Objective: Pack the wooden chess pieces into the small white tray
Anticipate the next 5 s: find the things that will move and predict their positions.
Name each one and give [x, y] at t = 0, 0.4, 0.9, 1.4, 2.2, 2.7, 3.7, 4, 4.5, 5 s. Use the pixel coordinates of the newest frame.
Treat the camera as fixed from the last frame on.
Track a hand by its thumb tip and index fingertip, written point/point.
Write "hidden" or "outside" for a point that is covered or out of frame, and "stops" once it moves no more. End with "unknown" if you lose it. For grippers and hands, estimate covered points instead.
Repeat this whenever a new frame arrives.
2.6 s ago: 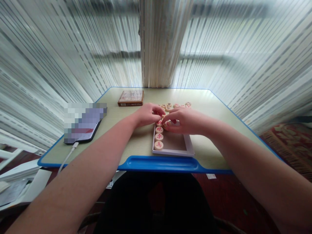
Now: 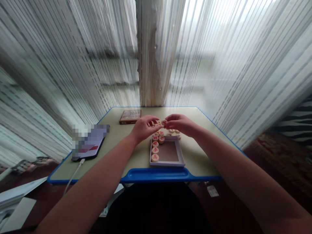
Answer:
round wooden chess piece with red character: [164, 122] [163, 123] [162, 123] [163, 124] [162, 124] [163, 124] [166, 149] [165, 149] [162, 148] [162, 146]
left hand: [162, 127]/[159, 120] [163, 127]/[161, 122] [160, 127]/[163, 120] [165, 131]/[161, 123] [165, 129]/[160, 124] [164, 128]/[163, 123] [160, 125]/[156, 130] stops
right hand: [165, 124]/[166, 121] [164, 126]/[165, 123] [163, 126]/[165, 127] [162, 124]/[166, 127] [163, 126]/[167, 128] [165, 125]/[166, 127] [171, 151]/[171, 148] [170, 150]/[164, 150] [165, 149]/[164, 147] [165, 147]/[167, 147]

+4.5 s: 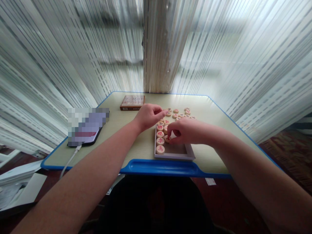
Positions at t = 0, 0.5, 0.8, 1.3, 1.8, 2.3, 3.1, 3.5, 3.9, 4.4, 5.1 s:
round wooden chess piece with red character: hidden hidden hidden hidden [200, 121] [193, 124] [169, 135] stops
left hand: [167, 112]/[162, 118] [168, 113]/[162, 119] [168, 114]/[162, 119] [167, 114]/[161, 119] [161, 110]/[156, 117] [154, 111]/[152, 115] [147, 109]/[148, 115] stops
right hand: [171, 140]/[170, 138] [171, 138]/[173, 138] [172, 137]/[173, 138] [176, 120]/[177, 121] [200, 119]/[194, 115] [192, 123]/[189, 124] [172, 137]/[172, 136] [170, 137]/[168, 137] [170, 136]/[168, 135] [172, 135]/[169, 135] [174, 116]/[176, 115]

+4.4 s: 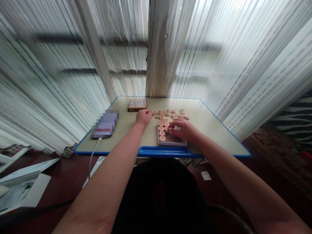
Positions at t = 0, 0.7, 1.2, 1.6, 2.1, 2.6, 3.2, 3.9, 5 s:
round wooden chess piece with red character: hidden [174, 114] [172, 113] [170, 132] [167, 135] stops
right hand: [171, 129]/[168, 129] [172, 116]/[174, 115] [171, 113]/[172, 112] [170, 135]/[169, 133] [169, 138]/[168, 136] [169, 138]/[169, 137] [169, 136]/[169, 136] [177, 109]/[174, 108] [174, 108]/[175, 108]

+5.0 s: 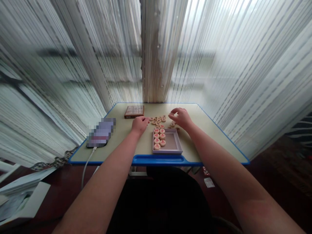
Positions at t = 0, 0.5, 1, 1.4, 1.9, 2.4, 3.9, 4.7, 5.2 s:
round wooden chess piece with red character: [171, 116] [174, 112] [167, 141] [163, 142] stops
round wooden chess piece with red character: hidden hidden hidden hidden hidden hidden [163, 123] [173, 131] [169, 145]
right hand: [169, 114]/[171, 114] [171, 109]/[172, 109] [166, 145]/[166, 142] [162, 144]/[163, 141] [164, 142]/[164, 143] [163, 143]/[164, 143] [162, 124]/[161, 123] [172, 133]/[174, 131] [167, 147]/[170, 145]

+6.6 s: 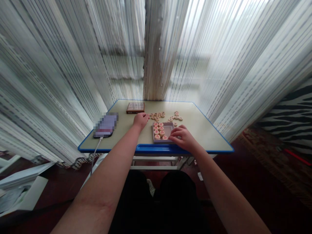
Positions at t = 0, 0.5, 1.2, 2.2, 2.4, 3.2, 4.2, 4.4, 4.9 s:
left hand: [149, 114]/[149, 119] [149, 113]/[149, 119] [149, 113]/[150, 119] [149, 113]/[149, 118] [149, 113]/[149, 118] [157, 118]/[151, 125] [153, 118]/[152, 123] [153, 118]/[152, 123] [156, 118]/[152, 124]
right hand: [169, 136]/[169, 140] [168, 137]/[168, 140] [168, 140]/[165, 139] [169, 139]/[165, 140] [170, 137]/[166, 138] [180, 115]/[176, 114] [179, 117]/[177, 116] [178, 117]/[177, 116] [175, 116]/[174, 116]

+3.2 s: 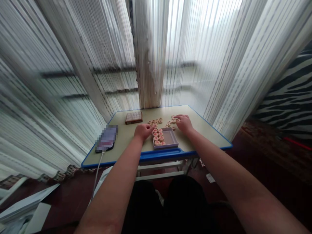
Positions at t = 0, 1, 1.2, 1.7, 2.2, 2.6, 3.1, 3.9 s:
round wooden chess piece with red character: hidden [176, 121] [176, 122] [173, 121] [168, 131] [168, 132] [164, 140] [163, 142]
right hand: [176, 119]/[173, 119] [176, 121]/[174, 120] [175, 121]/[174, 120] [171, 120]/[171, 121] [167, 132]/[166, 132] [170, 135]/[166, 133] [164, 143]/[165, 142] [165, 142]/[163, 142]

